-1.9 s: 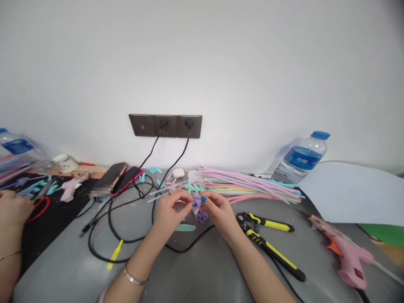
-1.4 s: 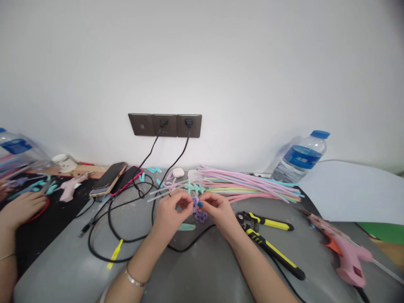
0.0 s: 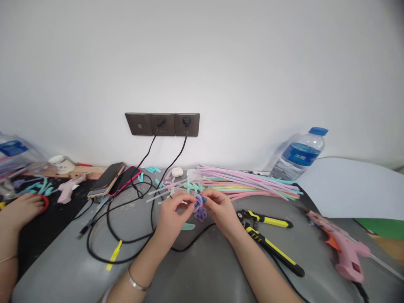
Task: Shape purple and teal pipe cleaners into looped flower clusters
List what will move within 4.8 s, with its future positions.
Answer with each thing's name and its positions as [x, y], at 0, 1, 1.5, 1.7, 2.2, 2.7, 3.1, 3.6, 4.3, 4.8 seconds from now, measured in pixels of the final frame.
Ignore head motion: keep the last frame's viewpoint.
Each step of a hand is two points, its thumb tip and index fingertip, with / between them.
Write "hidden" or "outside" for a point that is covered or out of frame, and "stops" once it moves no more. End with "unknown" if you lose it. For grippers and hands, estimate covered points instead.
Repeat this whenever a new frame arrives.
purple pipe cleaner flower: [199, 201] [196, 202] [196, 204] [196, 204] [197, 203] [197, 203] [198, 202] [192, 210] [186, 212] [186, 206]
left hand: [192, 202]/[196, 203] [190, 202]/[186, 202] [190, 203]/[195, 201] [191, 202]/[195, 202] [191, 203]/[193, 203] [189, 204]/[192, 208] [191, 205]/[197, 200] [191, 213]/[197, 211] [190, 212]/[194, 213] [185, 192]/[189, 197]
right hand: [200, 198]/[200, 199] [197, 202]/[196, 203] [198, 203]/[198, 203] [198, 203]/[198, 204] [199, 206]/[199, 206] [199, 207]/[202, 206] [200, 206]/[203, 206] [200, 212]/[202, 212] [196, 208]/[197, 211] [199, 200]/[198, 201]

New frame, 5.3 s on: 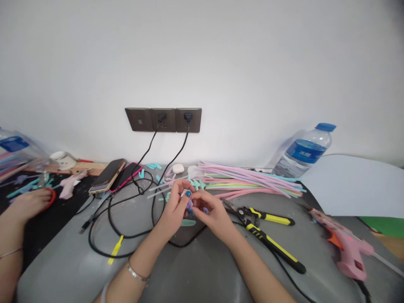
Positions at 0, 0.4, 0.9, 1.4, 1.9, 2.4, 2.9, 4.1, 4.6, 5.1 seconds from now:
purple pipe cleaner flower: [190, 205] [197, 199] [195, 199] [196, 199] [196, 199] [198, 199] [198, 199] [200, 205] [198, 200] [193, 201]
left hand: [191, 191]/[191, 188] [189, 192]/[188, 194] [191, 199]/[191, 199] [190, 200]/[191, 201] [191, 200]/[191, 199] [196, 200]/[194, 200] [200, 197]/[200, 202] [192, 204]/[195, 207] [191, 201]/[192, 203] [198, 199]/[195, 195]
right hand: [189, 207]/[189, 202] [200, 199]/[198, 192] [197, 201]/[195, 196] [199, 198]/[199, 195] [201, 197]/[198, 197] [202, 199]/[201, 200] [202, 197]/[202, 198] [203, 200]/[203, 203] [203, 198]/[202, 202] [200, 200]/[200, 204]

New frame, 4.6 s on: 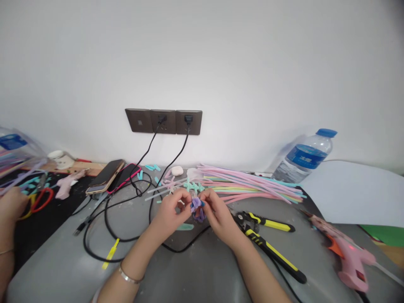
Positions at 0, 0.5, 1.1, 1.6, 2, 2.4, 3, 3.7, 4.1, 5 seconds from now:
left hand: [189, 205]/[190, 206] [196, 202]/[194, 198] [192, 204]/[187, 200] [193, 205]/[189, 197] [193, 201]/[191, 200] [198, 203]/[195, 203] [197, 202]/[195, 202] [199, 205]/[196, 207] [200, 210]/[200, 209] [199, 206]/[195, 207]
right hand: [202, 202]/[200, 206] [199, 204]/[198, 208] [200, 203]/[198, 207] [198, 202]/[197, 205] [204, 198]/[202, 200] [202, 201]/[201, 205] [197, 203]/[200, 209] [197, 207]/[200, 211] [199, 210]/[204, 209] [198, 207]/[196, 199]

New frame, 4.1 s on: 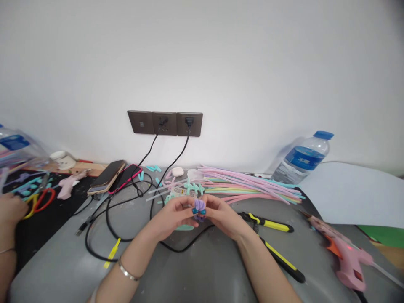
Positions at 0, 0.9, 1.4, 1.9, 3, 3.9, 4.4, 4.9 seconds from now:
left hand: [200, 209]/[201, 210] [199, 206]/[196, 207] [193, 206]/[195, 206] [191, 206]/[195, 207] [195, 207]/[193, 208] [196, 204]/[193, 205] [194, 207]/[194, 206] [199, 208]/[195, 208]
right hand: [199, 210]/[204, 209] [199, 207]/[196, 199] [198, 204]/[198, 199] [197, 205]/[200, 203] [196, 204]/[197, 208] [201, 198]/[199, 202] [199, 201]/[200, 204] [199, 198]/[197, 200]

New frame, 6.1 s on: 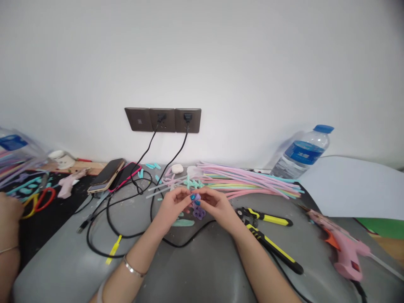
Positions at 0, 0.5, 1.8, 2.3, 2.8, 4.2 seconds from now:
left hand: [196, 197]/[192, 197] [198, 196]/[193, 199] [196, 197]/[190, 200] [196, 197]/[193, 194] [194, 200]/[193, 193] [194, 191]/[192, 186]
right hand: [196, 200]/[192, 194] [197, 196]/[198, 197] [197, 197]/[196, 194] [198, 196]/[196, 191] [196, 200]/[200, 201] [201, 192]/[199, 189]

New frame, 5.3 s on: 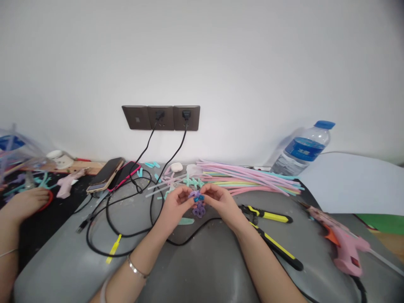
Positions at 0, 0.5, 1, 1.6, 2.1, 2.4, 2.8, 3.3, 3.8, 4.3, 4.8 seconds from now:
purple pipe cleaner flower: [196, 196] [197, 201] [196, 202] [197, 207] [197, 203] [197, 201] [195, 196] [195, 200] [195, 196] stops
left hand: [200, 199]/[194, 197] [201, 199]/[200, 197] [201, 199]/[200, 200] [199, 210]/[200, 210] [199, 203]/[198, 201] [198, 199]/[199, 197] [197, 197]/[194, 194] [198, 198]/[195, 201] [191, 194]/[191, 196] [192, 189]/[190, 194] [194, 190]/[192, 192]
right hand: [199, 195]/[200, 195] [199, 198]/[201, 200] [199, 200]/[202, 203] [198, 207]/[201, 208] [199, 201]/[203, 203] [199, 199]/[202, 199] [202, 193]/[201, 192] [200, 197]/[200, 199] [198, 194]/[197, 195] [197, 195]/[195, 198] [202, 195]/[197, 199]

